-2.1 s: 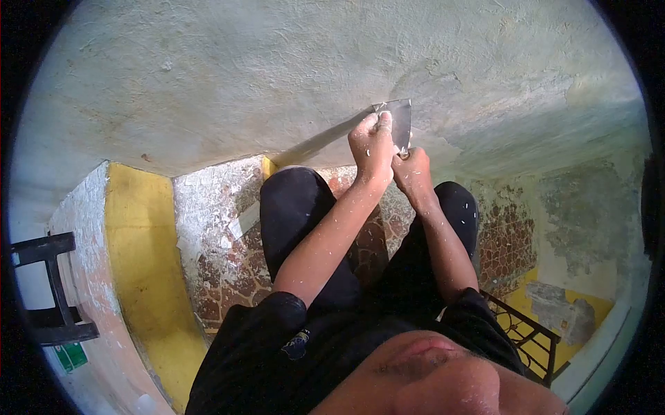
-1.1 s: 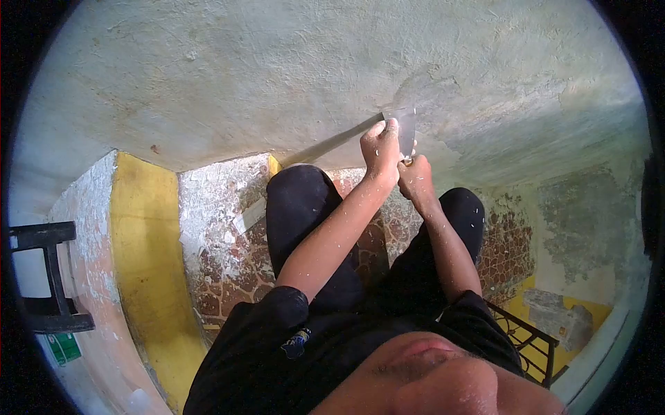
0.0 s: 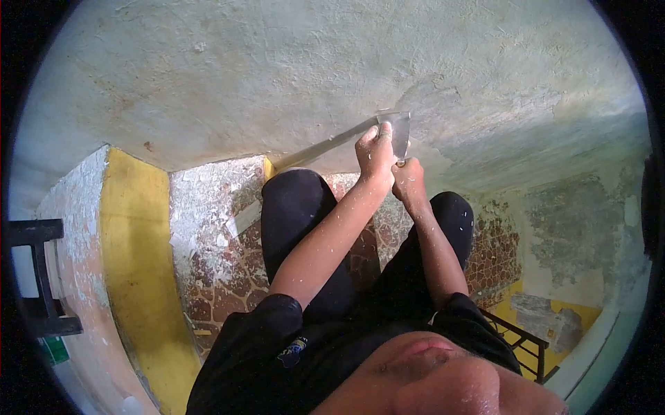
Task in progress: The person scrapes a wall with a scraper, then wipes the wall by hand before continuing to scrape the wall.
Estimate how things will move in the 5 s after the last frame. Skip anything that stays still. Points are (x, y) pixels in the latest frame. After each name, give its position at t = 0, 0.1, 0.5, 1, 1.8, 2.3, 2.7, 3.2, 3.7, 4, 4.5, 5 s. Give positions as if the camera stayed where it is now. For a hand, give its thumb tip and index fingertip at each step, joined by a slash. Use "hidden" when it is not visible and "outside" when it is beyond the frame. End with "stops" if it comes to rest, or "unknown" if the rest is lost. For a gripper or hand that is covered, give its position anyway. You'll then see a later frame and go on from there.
metal scraper with yellow handle: (399, 140) (397, 145) (396, 143) (395, 144) (397, 140) (415, 115) (422, 105) (432, 130) (402, 140) (407, 136) (407, 125) (390, 125)
left hand: (388, 123)/(395, 127) (384, 128)/(392, 131) (382, 126)/(388, 130) (380, 128)/(387, 133) (380, 126)/(382, 145) (393, 102)/(394, 122) (401, 104)/(401, 123) (415, 119)/(419, 136) (390, 121)/(395, 126) (391, 119)/(398, 124) (396, 103)/(399, 106) (388, 110)/(363, 104)
right hand: (389, 159)/(399, 172) (387, 163)/(397, 175) (383, 160)/(394, 171) (381, 162)/(395, 176) (385, 162)/(398, 175) (392, 141)/(397, 148) (415, 129)/(429, 143) (419, 151)/(440, 178) (396, 163)/(405, 174) (407, 162)/(413, 171) (403, 148)/(408, 157) (380, 153)/(385, 157)

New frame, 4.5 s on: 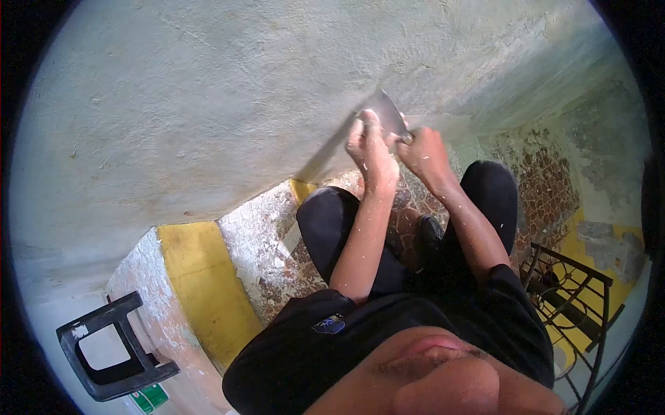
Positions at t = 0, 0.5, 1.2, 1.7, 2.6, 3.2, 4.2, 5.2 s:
metal scraper with yellow handle: (392, 118) (374, 128) (309, 221) (290, 241) (307, 241) (279, 221) (282, 214) (479, 130)
left hand: (368, 107)/(375, 106) (359, 123)/(338, 123) (361, 207)/(282, 203) (359, 240)/(319, 204) (250, 316)/(249, 304) (247, 320)/(244, 310) (236, 306)/(239, 287) (465, 120)/(470, 131)
right hand: (398, 140)/(408, 144) (377, 153)/(386, 152) (323, 213)/(327, 201) (325, 246)/(333, 237) (318, 231)/(328, 226) (286, 225)/(310, 223) (291, 207)/(306, 197) (501, 181)/(507, 166)

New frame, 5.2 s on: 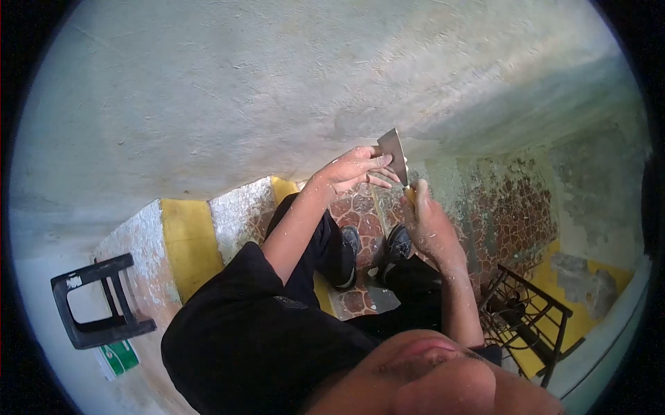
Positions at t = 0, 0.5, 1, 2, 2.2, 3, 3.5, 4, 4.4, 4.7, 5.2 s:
metal scraper with yellow handle: (398, 163) (374, 171) (354, 155) (372, 106) (393, 113) (360, 151) (361, 151) (413, 170) (398, 168) (364, 149) (357, 141)
left hand: (389, 155)/(397, 162) (358, 153)/(365, 154) (351, 136)/(349, 143) (347, 92)/(333, 113) (377, 99)/(365, 119) (347, 142)/(351, 147) (344, 141)/(344, 142) (407, 153)/(402, 156) (388, 147)/(390, 150) (360, 135)/(364, 131) (352, 127)/(349, 128)
right hand: (405, 202)/(415, 191) (362, 201)/(376, 214) (341, 181)/(349, 190) (359, 129)/(367, 142) (374, 136)/(376, 156) (354, 183)/(361, 189) (364, 184)/(376, 180) (401, 205)/(410, 208) (382, 195)/(390, 211) (350, 178)/(357, 192) (343, 170)/(348, 179)

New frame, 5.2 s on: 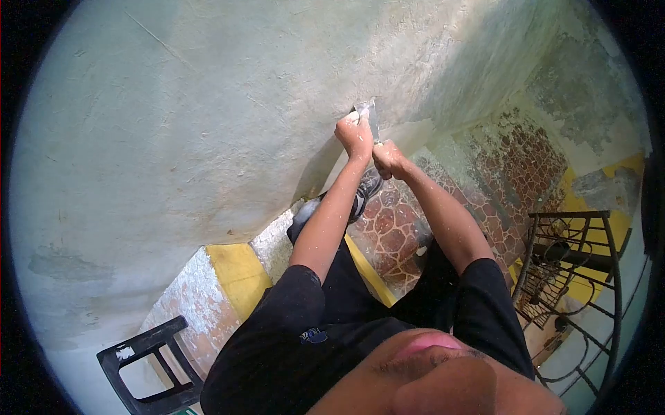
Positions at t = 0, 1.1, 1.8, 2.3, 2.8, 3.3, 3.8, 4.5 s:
metal scraper with yellow handle: (373, 122) (371, 114) (375, 97) (372, 113) (371, 106) (374, 106) (370, 118) (371, 107)
left hand: (366, 112)/(363, 116) (366, 108)/(365, 115) (372, 96)/(368, 108) (366, 108)/(366, 120) (362, 100)/(360, 108) (372, 103)/(373, 115) (365, 112)/(372, 124) (365, 105)/(368, 115)
right hand: (370, 151)/(378, 155) (363, 147)/(375, 155) (357, 129)/(360, 139) (361, 142)/(374, 152) (344, 137)/(356, 147) (363, 138)/(373, 148) (361, 151)/(371, 158) (356, 138)/(365, 148)

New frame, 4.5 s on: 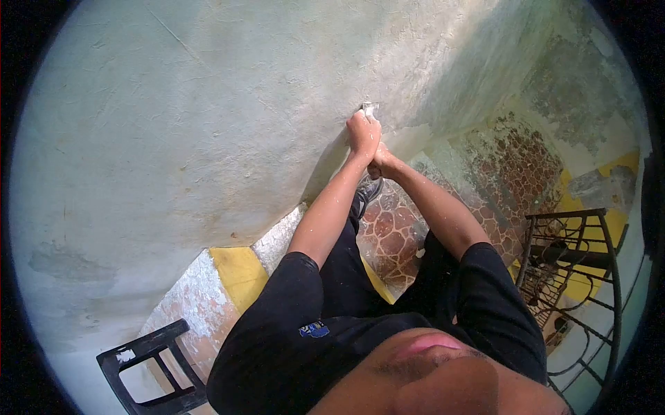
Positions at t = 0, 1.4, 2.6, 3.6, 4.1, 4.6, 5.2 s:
metal scraper with yellow handle: (372, 112) (373, 123) (377, 116) (380, 111) (384, 93) (382, 113) (385, 99)
left hand: (367, 110)/(370, 120) (370, 119)/(377, 126) (375, 111)/(378, 120) (380, 110)/(381, 121) (379, 88)/(384, 101) (374, 109)/(380, 115) (380, 94)/(385, 104)
right hand: (358, 142)/(367, 151) (368, 151)/(376, 158) (366, 142)/(367, 146) (366, 139)/(374, 147) (363, 136)/(371, 142) (374, 143)/(378, 148) (373, 133)/(377, 141)

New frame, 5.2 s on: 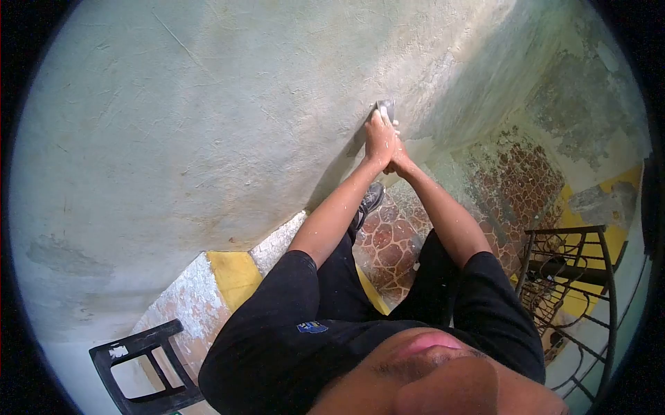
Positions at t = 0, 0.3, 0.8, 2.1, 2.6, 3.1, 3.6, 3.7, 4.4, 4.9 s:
metal scraper with yellow handle: (389, 112) (393, 127) (394, 132) (395, 121) (393, 130) (403, 104) (391, 127) (391, 126) (394, 123) (389, 116)
left hand: (385, 107)/(389, 118) (392, 124)/(390, 131) (392, 124)/(389, 134) (393, 117)/(393, 125) (389, 132)/(389, 135) (397, 98)/(399, 111) (385, 125)/(387, 131) (385, 121)/(388, 129) (390, 119)/(392, 125) (389, 115)/(386, 121)
right hand: (375, 146)/(379, 154) (389, 152)/(394, 161) (387, 150)/(394, 163) (386, 141)/(392, 152) (389, 154)/(394, 163) (386, 127)/(389, 135) (383, 151)/(387, 159) (381, 149)/(385, 157) (389, 145)/(390, 151) (369, 137)/(371, 147)

